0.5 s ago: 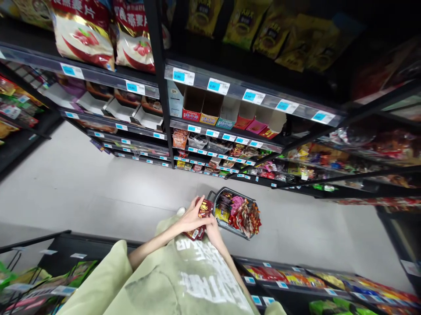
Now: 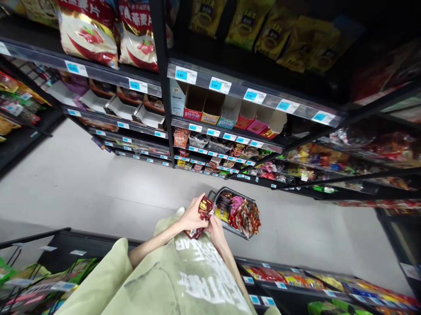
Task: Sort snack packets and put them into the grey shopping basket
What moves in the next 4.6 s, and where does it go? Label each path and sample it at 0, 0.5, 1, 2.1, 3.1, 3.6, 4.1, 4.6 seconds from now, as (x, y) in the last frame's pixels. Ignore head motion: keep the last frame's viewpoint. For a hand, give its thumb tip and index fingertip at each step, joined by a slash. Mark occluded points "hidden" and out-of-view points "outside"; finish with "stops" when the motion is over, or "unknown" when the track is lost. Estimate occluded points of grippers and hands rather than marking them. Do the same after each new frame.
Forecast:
dark brown snack packets: (201, 215) (204, 214) (205, 226) (204, 225) (208, 227) (206, 226) (209, 225) (232, 231)
left hand: (206, 223)/(204, 192) (208, 223)/(211, 200) (205, 228)/(213, 232) (203, 223)/(203, 214) (205, 219)/(204, 213) (205, 221)/(204, 210) (207, 224)/(207, 210) (233, 223)/(228, 218)
right hand: (211, 214)/(203, 213) (218, 212)/(210, 212) (209, 232)/(215, 216) (207, 230)/(209, 218) (211, 229)/(217, 215) (208, 225)/(216, 217) (213, 228)/(222, 213) (235, 229)/(242, 229)

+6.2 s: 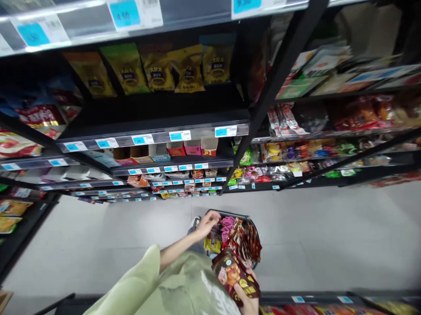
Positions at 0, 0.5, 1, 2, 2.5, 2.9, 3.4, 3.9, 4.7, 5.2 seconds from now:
dark brown snack packets: (236, 277) (228, 256) (221, 238) (197, 180) (195, 181) (194, 180) (194, 181) (196, 180) (199, 173) (201, 169)
left hand: (216, 218)/(220, 217) (204, 180)/(203, 175) (202, 182)/(201, 179) (197, 190)/(199, 183) (194, 187)/(199, 184) unknown

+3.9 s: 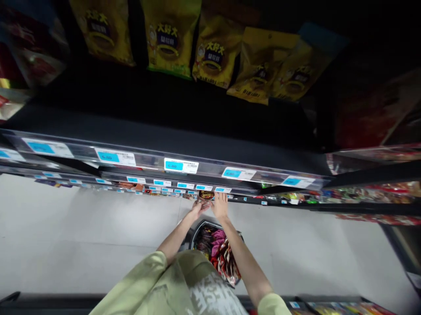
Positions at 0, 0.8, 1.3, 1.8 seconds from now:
dark brown snack packets: (206, 195) (211, 188) (213, 184) (213, 184)
left hand: (206, 199)/(206, 199) (209, 217)/(210, 217) (193, 254)/(191, 252) (214, 241)/(214, 241)

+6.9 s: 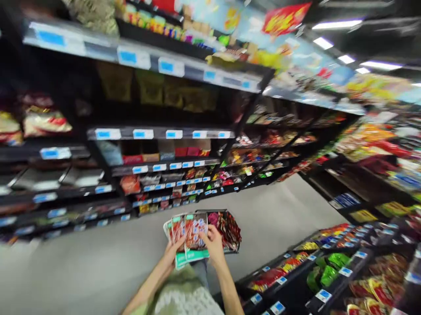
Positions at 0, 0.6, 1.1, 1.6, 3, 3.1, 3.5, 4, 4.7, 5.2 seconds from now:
snack packets with teal trim: (187, 237) (193, 253) (204, 258) (207, 251) (203, 249) (202, 251) (202, 251) (196, 250) (199, 248) (195, 253)
left hand: (188, 238)/(188, 235) (187, 253)/(185, 245) (202, 264)/(195, 255) (209, 247)/(201, 240) (202, 246)/(191, 237) (200, 246)/(192, 238) (195, 247)/(190, 241) (190, 248)/(182, 243) (201, 248)/(177, 237) (196, 251)/(187, 244)
right hand: (201, 232)/(203, 229) (211, 241)/(214, 238) (223, 244)/(223, 237) unknown

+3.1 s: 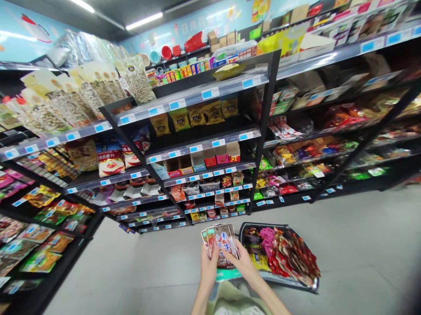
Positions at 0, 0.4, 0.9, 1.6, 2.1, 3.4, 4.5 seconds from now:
snack packets with teal trim: (222, 250) (222, 251) (218, 249) (219, 248) (213, 250) (220, 243) (197, 192)
left hand: (217, 245)/(215, 238) (213, 244)/(213, 240) (210, 245)/(207, 241) (219, 247)/(202, 235) (212, 247)/(207, 241) (214, 252)/(209, 235) (197, 199)/(192, 191)
right hand: (228, 247)/(225, 239) (229, 246)/(228, 237) (248, 236)/(250, 230) (223, 255)/(222, 240) (222, 253)/(224, 239) (225, 244)/(227, 234) (232, 229)/(230, 228)

